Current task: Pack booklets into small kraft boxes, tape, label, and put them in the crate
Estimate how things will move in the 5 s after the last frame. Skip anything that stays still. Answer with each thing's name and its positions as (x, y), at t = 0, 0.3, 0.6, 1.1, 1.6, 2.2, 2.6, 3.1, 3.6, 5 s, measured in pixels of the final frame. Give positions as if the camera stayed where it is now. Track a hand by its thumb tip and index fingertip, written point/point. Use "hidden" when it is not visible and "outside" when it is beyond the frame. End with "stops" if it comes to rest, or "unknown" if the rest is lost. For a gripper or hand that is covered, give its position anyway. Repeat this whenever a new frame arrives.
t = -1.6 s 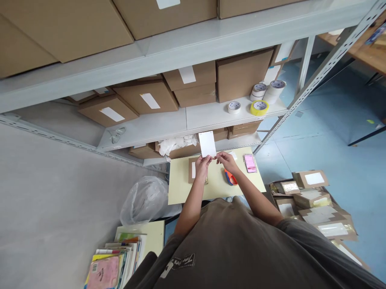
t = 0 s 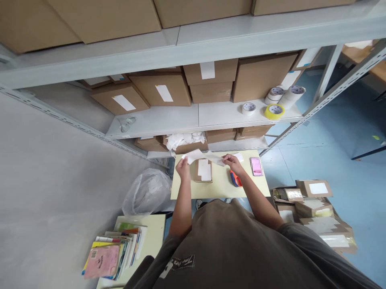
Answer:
small kraft box: (203, 170) (203, 170) (203, 170) (203, 170) (203, 170) (203, 170) (203, 170) (203, 170) (203, 170) (192, 168)
white adhesive label: (192, 157) (179, 161) (181, 161) (174, 173) (185, 161) (209, 172) (203, 170) (204, 171) (205, 171) (194, 167)
label backing paper: (215, 159) (201, 156) (188, 148) (182, 142) hidden hidden hidden hidden hidden hidden
left hand: (187, 155)/(188, 162) (174, 161)/(176, 168) (169, 167)/(171, 172) (160, 170)/(162, 174) (165, 165)/(168, 165) (200, 179)/(198, 172) (194, 175)/(193, 181) (196, 177)/(192, 174) (197, 177)/(193, 176) (188, 174)/(186, 166)
right hand: (222, 160)/(226, 163) (202, 157)/(205, 154) (187, 147)/(192, 147) (182, 140)/(185, 143) (182, 145)/(185, 151) (199, 174)/(201, 176) (196, 176)/(200, 176) (201, 178)/(205, 176) (202, 178)/(204, 176) (192, 176)/(193, 175)

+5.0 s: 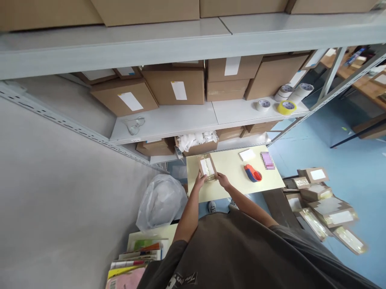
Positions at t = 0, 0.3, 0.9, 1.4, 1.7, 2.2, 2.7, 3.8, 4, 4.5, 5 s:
small kraft box: (207, 168) (218, 160) (290, 174) (326, 182) (321, 185) stops
white adhesive label: (206, 168) (217, 160) (289, 174) (328, 182) (331, 188) stops
orange and blue tape dispenser: (253, 173) (253, 173) (253, 173) (253, 173) (253, 173) (253, 173) (253, 173) (253, 171) (255, 170) (264, 163) (259, 157)
left hand: (209, 174)/(203, 167) (221, 168)/(217, 159) (304, 180)/(299, 169) (350, 184)/(338, 171) (345, 175)/(333, 165) (316, 162)/(310, 155) (247, 156)/(241, 150) (239, 188)/(235, 184) (244, 183)/(241, 179) (252, 157)/(251, 154) (253, 161)/(253, 159)
right hand: (215, 175)/(213, 175) (230, 172)/(228, 170) (316, 192)/(309, 187) (369, 201)/(362, 200) (381, 202)/(380, 201) (345, 173)/(342, 168) (273, 161)/(272, 154) (248, 177)/(248, 173) (253, 175)/(252, 170) (265, 171)/(264, 166) (255, 160)/(261, 160)

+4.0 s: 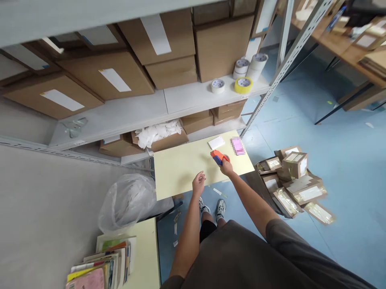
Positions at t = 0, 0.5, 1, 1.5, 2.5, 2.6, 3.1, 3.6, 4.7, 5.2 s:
orange and blue tape dispenser: (219, 158) (207, 150) (191, 144) (190, 135) (203, 120) (200, 116) (194, 96) (194, 97) (198, 97) (198, 97)
left hand: (204, 174)/(204, 170) (186, 148)/(190, 143) (171, 153)/(176, 150) (163, 133)/(175, 137) (173, 118)/(178, 115) (174, 120)/(171, 111) (167, 138)/(149, 123) (165, 143)/(159, 134) (150, 224)/(144, 214) outside
right hand: (218, 164)/(218, 159) (208, 161)/(211, 155) (192, 150)/(198, 149) (190, 142)/(195, 139) (204, 125)/(204, 121) (202, 122)/(202, 117) (197, 100)/(194, 97) (192, 103)/(191, 94) (155, 197)/(150, 191) (113, 275)/(100, 271)

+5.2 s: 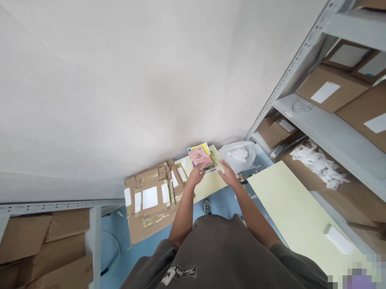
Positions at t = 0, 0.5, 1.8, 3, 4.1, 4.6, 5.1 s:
pink booklet: (200, 157) (194, 159) (298, 180) (345, 197) (311, 192) (285, 191) (276, 169)
left hand: (205, 170)/(205, 163) (194, 165)/(193, 163) (287, 183)/(286, 170) (339, 193)/(338, 191) (310, 191)/(311, 185) (283, 190)/(280, 185) (271, 172)/(272, 168)
right hand: (219, 170)/(218, 161) (202, 167)/(201, 161) (314, 198)/(314, 189) (353, 214)/(353, 209) (322, 204)/(322, 202) (295, 202)/(295, 202) (281, 175)/(281, 176)

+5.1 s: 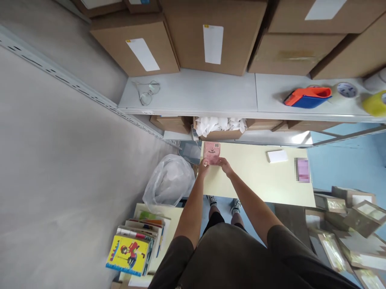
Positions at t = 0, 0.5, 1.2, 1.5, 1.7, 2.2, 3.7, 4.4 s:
orange and blue tape dispenser: (308, 97) (308, 97) (308, 97) (302, 98) (302, 99) (309, 142) (289, 188) (289, 188)
left hand: (210, 165)/(208, 158) (212, 161)/(210, 151) (275, 151)/(271, 136) (276, 155)/(273, 141) (269, 158)/(266, 145) (254, 165)/(252, 154) (247, 205)/(243, 193) (187, 222)/(176, 214)
right hand: (217, 162)/(218, 160) (230, 162)/(231, 153) (314, 132)/(316, 119) (307, 106)/(304, 95) (303, 110)/(299, 103) (310, 154)/(303, 147) (281, 191)/(277, 177) (204, 200)/(197, 188)

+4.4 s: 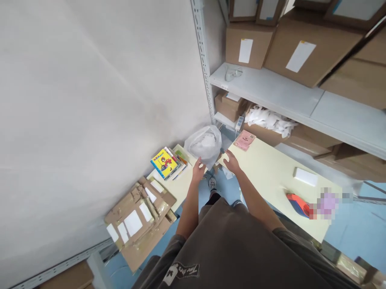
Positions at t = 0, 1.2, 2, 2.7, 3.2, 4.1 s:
white foam wrap sheet: hidden (196, 141) (206, 126) (242, 167) (242, 168) (241, 164)
left hand: (206, 163)/(201, 156) (197, 144)/(193, 140) (191, 118)/(192, 117) unknown
right hand: (224, 159)/(223, 150) (196, 146)/(196, 145) (222, 120)/(219, 119) (285, 176)/(283, 179) (271, 178)/(272, 182) (292, 202)/(297, 202)

